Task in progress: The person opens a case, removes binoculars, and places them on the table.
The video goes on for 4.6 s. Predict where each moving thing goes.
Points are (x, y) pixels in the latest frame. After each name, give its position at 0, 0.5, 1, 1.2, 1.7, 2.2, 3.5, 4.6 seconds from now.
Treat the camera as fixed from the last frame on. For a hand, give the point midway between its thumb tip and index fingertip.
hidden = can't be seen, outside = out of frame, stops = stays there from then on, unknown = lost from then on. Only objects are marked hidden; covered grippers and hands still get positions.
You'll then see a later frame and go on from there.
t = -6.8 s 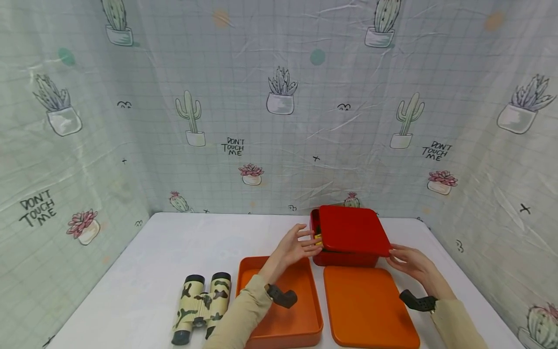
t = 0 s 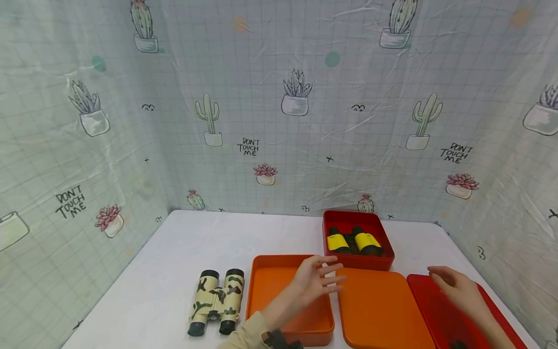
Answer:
left hand: (332, 257) (315, 234) (321, 220) (331, 223) (339, 235) (338, 240) (347, 247) (343, 236)
right hand: (429, 272) (402, 257) (386, 250) (382, 248) (377, 247) unknown

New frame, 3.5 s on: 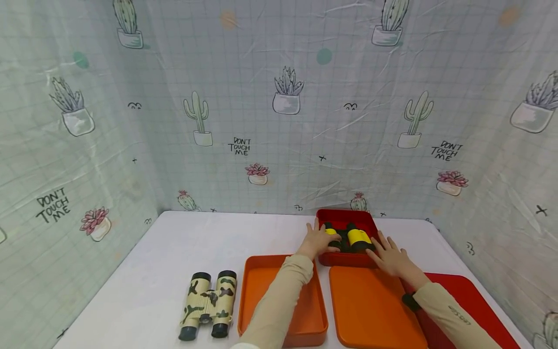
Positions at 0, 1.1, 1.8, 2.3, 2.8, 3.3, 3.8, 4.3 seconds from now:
yellow and black binoculars: (345, 238) (347, 236) (348, 231) (343, 223) (341, 216) (331, 215) (317, 215) (301, 219)
left hand: (340, 246) (336, 236) (340, 234) (335, 226) (331, 221) (321, 220) (306, 220) (290, 224)

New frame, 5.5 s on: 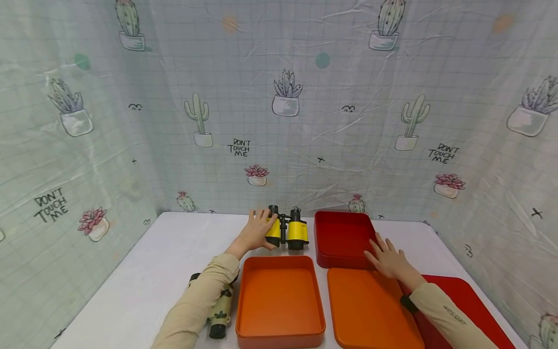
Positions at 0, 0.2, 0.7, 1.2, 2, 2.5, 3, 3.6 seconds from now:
left hand: (275, 234) (274, 235) (276, 234) (277, 235) (274, 237) (275, 239) (272, 237) (267, 250)

